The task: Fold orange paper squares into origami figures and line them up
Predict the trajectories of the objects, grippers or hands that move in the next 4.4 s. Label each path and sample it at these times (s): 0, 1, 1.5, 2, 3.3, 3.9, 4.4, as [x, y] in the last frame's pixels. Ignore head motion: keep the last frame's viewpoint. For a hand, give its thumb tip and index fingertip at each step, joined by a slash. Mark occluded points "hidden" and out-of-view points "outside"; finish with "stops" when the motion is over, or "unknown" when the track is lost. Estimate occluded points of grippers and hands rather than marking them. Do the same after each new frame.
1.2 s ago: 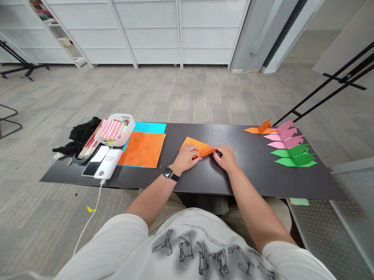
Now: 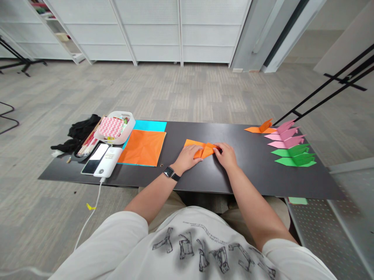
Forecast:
right hand: [215, 148]/[212, 146] [214, 147]/[212, 144] [214, 147]/[213, 144] [210, 161]/[206, 156] [221, 153]/[218, 147] [223, 153]/[217, 149] [212, 151]/[210, 146]

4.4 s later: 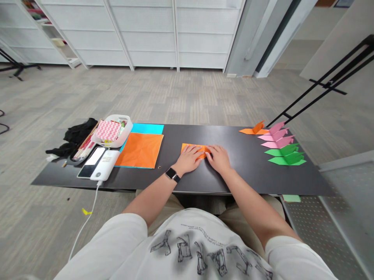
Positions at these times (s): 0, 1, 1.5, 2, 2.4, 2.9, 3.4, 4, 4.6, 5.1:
partly folded orange paper: [199, 150] [193, 143] [194, 145] [194, 141] [202, 147] [200, 152] stops
left hand: [201, 159]/[205, 153] [197, 156]/[196, 149] [196, 155]/[196, 152] [191, 146]/[192, 147] [193, 146]/[191, 144] [192, 152]/[188, 140] [193, 153]/[196, 149] [194, 153]/[199, 152] [198, 158]/[199, 159] [199, 159]/[199, 159]
right hand: [208, 153]/[207, 148] [208, 155]/[203, 150] [205, 157]/[203, 150] [212, 151]/[212, 141] [219, 147]/[212, 145] [211, 151]/[210, 146] [214, 153]/[208, 146] [210, 154]/[206, 153] [213, 153]/[210, 152] [214, 151]/[211, 152]

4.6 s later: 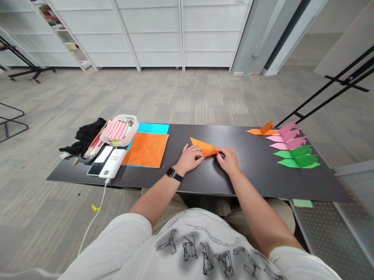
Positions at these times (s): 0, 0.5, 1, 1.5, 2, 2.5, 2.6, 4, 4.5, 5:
right hand: [218, 153]/[215, 153] [219, 152]/[216, 152] [218, 151]/[215, 149] [218, 150]/[216, 146] [218, 149]/[216, 147] [211, 157]/[208, 154] [209, 160]/[205, 157] [223, 149]/[220, 147] [210, 157]/[207, 156] [225, 148]/[224, 145]

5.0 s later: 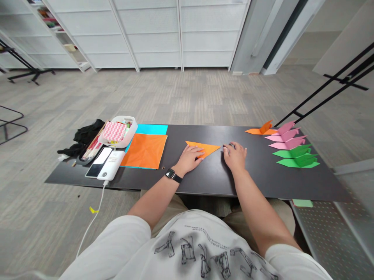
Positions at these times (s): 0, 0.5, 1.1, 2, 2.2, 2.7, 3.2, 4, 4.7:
partly folded orange paper: [203, 149] [208, 153] [204, 148] [202, 150] [202, 151] [204, 155] [202, 157] stops
left hand: [203, 158]/[206, 155] [202, 160]/[208, 158] [199, 152]/[198, 150] [189, 149]/[195, 149] [191, 149]/[196, 149] [193, 149]/[196, 146] [193, 145]/[196, 147] [193, 146]/[191, 146] [193, 147]/[191, 148]
right hand: [224, 148]/[223, 146] [217, 153]/[216, 153] [216, 150]/[215, 150] [211, 152]/[209, 148] [210, 152]/[208, 148] [211, 154]/[205, 151] [208, 153]/[203, 151] [212, 150]/[207, 147] [208, 154]/[204, 147]

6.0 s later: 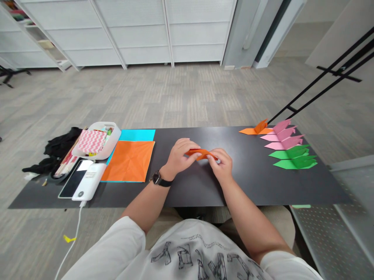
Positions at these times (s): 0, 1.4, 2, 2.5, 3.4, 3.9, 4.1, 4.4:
partly folded orange paper: [202, 154] [199, 163] [197, 162] [199, 162] [201, 162] [203, 162] [201, 161] [197, 160]
left hand: [202, 154]/[201, 151] [196, 156]/[200, 151] [185, 165]/[188, 164] [194, 157]/[198, 151] [195, 158]/[200, 155] [196, 158]/[200, 155] [194, 157]/[199, 155] [190, 157]/[196, 154]
right hand: [208, 155]/[206, 156] [202, 155]/[199, 151] [202, 155]/[199, 151] [201, 155]/[199, 150] [205, 156]/[201, 152] [220, 167]/[216, 162] [214, 168]/[208, 158] [208, 163]/[203, 160]

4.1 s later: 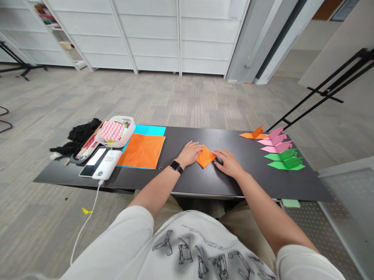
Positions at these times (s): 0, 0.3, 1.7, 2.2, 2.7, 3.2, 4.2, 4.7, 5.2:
left hand: [199, 152]/[204, 152] [196, 151]/[202, 149] [200, 158]/[200, 157] [199, 157]/[200, 158] [199, 158]/[197, 159] [201, 162]/[200, 162] [200, 163]/[205, 164] [201, 163]/[204, 165] [204, 163]/[206, 161]
right hand: [216, 162]/[211, 153] [211, 158]/[207, 156] [209, 154]/[205, 155] [207, 155]/[205, 156] [211, 153]/[208, 153] stops

